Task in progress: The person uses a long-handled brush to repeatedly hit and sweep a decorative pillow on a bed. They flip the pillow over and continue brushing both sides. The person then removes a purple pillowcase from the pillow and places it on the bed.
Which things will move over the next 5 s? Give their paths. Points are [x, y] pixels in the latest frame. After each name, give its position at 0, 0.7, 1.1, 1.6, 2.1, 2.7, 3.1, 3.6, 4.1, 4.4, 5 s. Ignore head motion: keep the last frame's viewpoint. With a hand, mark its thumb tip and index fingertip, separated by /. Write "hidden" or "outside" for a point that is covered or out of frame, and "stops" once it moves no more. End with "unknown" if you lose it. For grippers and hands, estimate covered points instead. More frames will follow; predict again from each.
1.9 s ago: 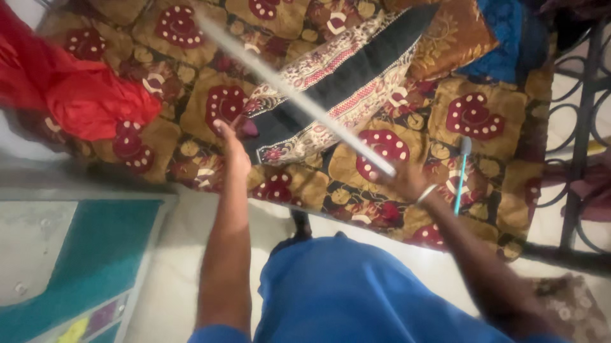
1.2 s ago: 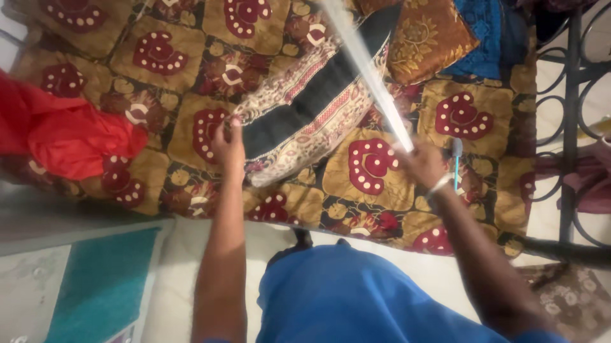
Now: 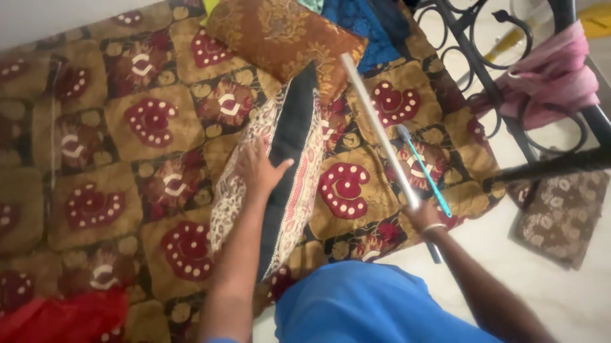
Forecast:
cream patterned pillow with black border: [277, 171] [279, 178] [259, 155] [266, 132] [284, 155] [271, 136] [271, 137] [267, 160] [276, 149] [275, 148] [259, 147]
silver metal rod: [390, 152] [385, 205] [377, 189] [398, 159] [523, 116] [472, 121] [573, 138] [373, 135] [305, 172] [446, 140] [466, 141]
left hand: [289, 164]/[258, 137] [304, 93]/[300, 88] [238, 54]/[231, 43] [184, 158]/[178, 138] [236, 186]/[214, 181] [231, 169]/[198, 166] [231, 173]/[197, 168] [231, 176]/[175, 171] [209, 168]/[185, 159] [209, 167]/[182, 165] [183, 182]/[172, 173]
right hand: [402, 207]/[410, 212] [397, 260]/[408, 263] [399, 243]/[405, 241] [420, 205]/[429, 210] [488, 141]/[472, 148] [456, 154]/[449, 167] [554, 153]/[522, 148] [456, 209]/[441, 188] [397, 224]/[392, 210] [475, 205]/[456, 204] [475, 208]/[476, 187]

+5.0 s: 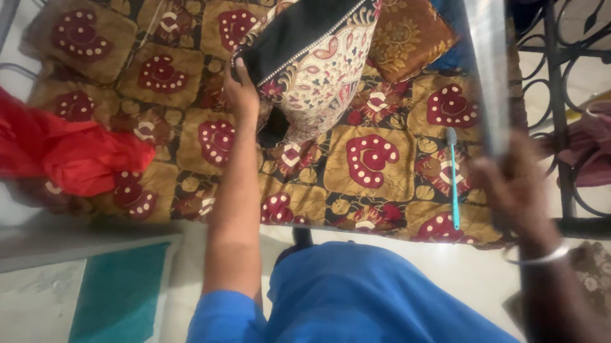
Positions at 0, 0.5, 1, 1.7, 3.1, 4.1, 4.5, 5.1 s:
cream patterned pillow with black border: [310, 67] [316, 57] [304, 56] [316, 40] [333, 42] [335, 60] [315, 50] [304, 52]
silver metal rod: [492, 86] [432, 66] [397, 68] [441, 49] [336, 69] [368, 98] [573, 73] [573, 110]
left hand: [240, 61]/[234, 56] [243, 55]/[236, 54] [239, 43]/[230, 39] [242, 39]/[232, 34] [271, 35]/[248, 25] [293, 56]/[273, 39] [251, 60]/[239, 49] [237, 77]/[227, 67]
right hand: [475, 156]/[484, 140] [442, 147]/[445, 138] [443, 146]/[440, 158] [458, 146]/[454, 145] [392, 167]/[393, 176] [401, 175]/[405, 178] [483, 146]/[465, 149] [485, 140]/[472, 133]

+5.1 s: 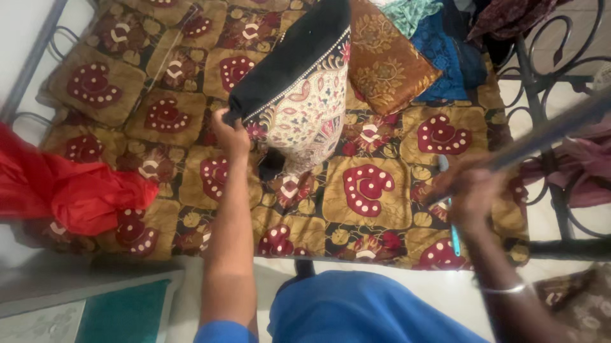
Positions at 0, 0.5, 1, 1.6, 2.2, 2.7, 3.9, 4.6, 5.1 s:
cream patterned pillow with black border: [298, 93] [285, 105] [270, 126] [310, 133] [325, 139] [308, 148] [315, 159] [307, 160] [307, 160]
silver metal rod: [539, 138] [488, 115] [337, 154] [376, 166] [461, 163] [400, 143] [369, 156] [293, 163] [239, 186]
left hand: [238, 118]/[228, 109] [222, 139]/[213, 131] [219, 160]/[197, 145] [319, 141]/[303, 145] [246, 138]/[250, 142] [253, 196]/[240, 191] [277, 223]/[257, 208] [323, 212]/[328, 207] [317, 248]/[334, 246]
right hand: [465, 168]/[453, 161] [464, 175]/[449, 181] [376, 226]/[381, 236] [394, 244]/[395, 248] [430, 233]/[433, 241] [424, 209]/[418, 210] [392, 203]/[391, 211] [340, 219]/[335, 215] [304, 233]/[302, 232]

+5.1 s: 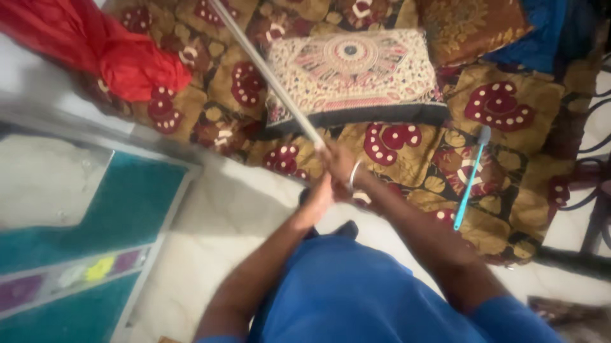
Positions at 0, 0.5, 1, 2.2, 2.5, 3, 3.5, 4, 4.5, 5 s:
silver metal rod: [272, 81] [298, 117] [349, 102] [525, 82] [448, 78] [385, 116] [359, 82] [253, 54] [259, 47] [305, 114]
left hand: [328, 170]/[346, 175] [295, 163]/[293, 155] [295, 163]/[294, 155] [302, 163]/[307, 158] [311, 168]/[315, 162] [318, 174]/[317, 166] [333, 171]/[331, 161] [331, 166]/[329, 162] [291, 150]/[288, 153] [329, 166]/[331, 166]
right hand: [320, 149]/[319, 149] [337, 172]/[341, 176] [352, 167]/[356, 169] [437, 163]/[449, 156] [426, 161]/[419, 170] [380, 199]/[387, 191] [362, 177]/[368, 172] [326, 186]/[319, 174] [375, 107]/[376, 90] [316, 162]/[319, 161]

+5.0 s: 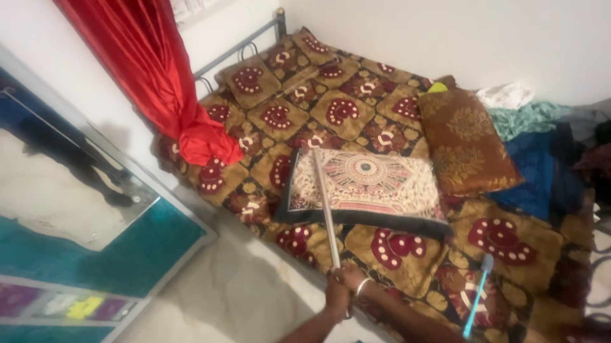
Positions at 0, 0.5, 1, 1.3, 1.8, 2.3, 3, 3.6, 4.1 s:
cream patterned pillow with black border: [365, 186] [365, 186] [365, 186] [365, 186] [365, 186] [365, 186] [365, 186] [361, 189] [377, 189]
silver metal rod: [328, 219] [322, 164] [398, 141] [391, 182] [421, 224] [435, 205] [347, 237] [474, 257] [465, 260]
turquoise long-handled brush: [478, 295] [478, 295] [478, 295] [478, 295] [478, 295] [478, 295] [478, 295] [478, 295] [494, 298]
left hand: [341, 271]/[343, 272] [339, 254]/[347, 254] [370, 244]/[371, 245] [392, 250]/[390, 249] [403, 278]/[399, 276] [395, 306]/[391, 302] [301, 250]/[302, 241] [339, 246]/[349, 220] [341, 232]/[362, 216]
right hand: [330, 264]/[332, 265] [332, 250]/[333, 250] [366, 236]/[366, 234] [378, 242]/[381, 242] [397, 258]/[398, 265] [406, 277]/[411, 276] [389, 287]/[396, 283] [434, 303]/[452, 311] [472, 332]/[483, 339]

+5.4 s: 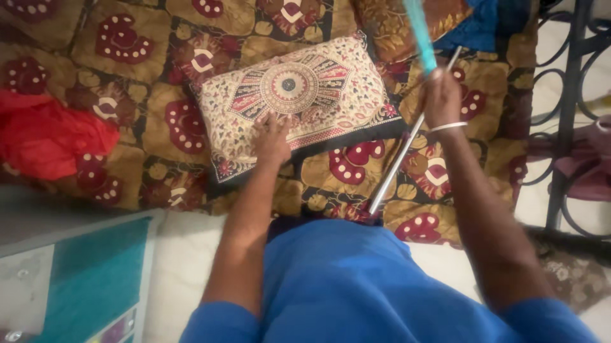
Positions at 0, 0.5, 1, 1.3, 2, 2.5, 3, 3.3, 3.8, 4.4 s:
cream patterned pillow with black border: [296, 105] [289, 104] [297, 110] [290, 104] [286, 110] [286, 109] [288, 99] [273, 101] [271, 111] [271, 114]
turquoise long-handled brush: [420, 33] [365, 53] [327, 99] [392, 59] [296, 101] [250, 88] [233, 64] [185, 134] [237, 118] [255, 113]
left hand: [283, 146]/[288, 118] [284, 145]/[280, 115] [290, 149]/[271, 110] [282, 145]/[260, 105] [268, 150]/[237, 114] [250, 149]/[220, 123] [225, 156]/[220, 149] [195, 127]/[211, 127] [216, 139]/[208, 119] [250, 161]/[238, 135]
right hand: [435, 77]/[423, 88] [386, 120]/[379, 126] [365, 145]/[365, 162] [356, 114]/[351, 121] [322, 143]/[321, 154] [289, 148]/[285, 169] [252, 137]/[253, 149] [245, 159]/[252, 171] [278, 157]/[283, 154] [299, 144]/[301, 147]

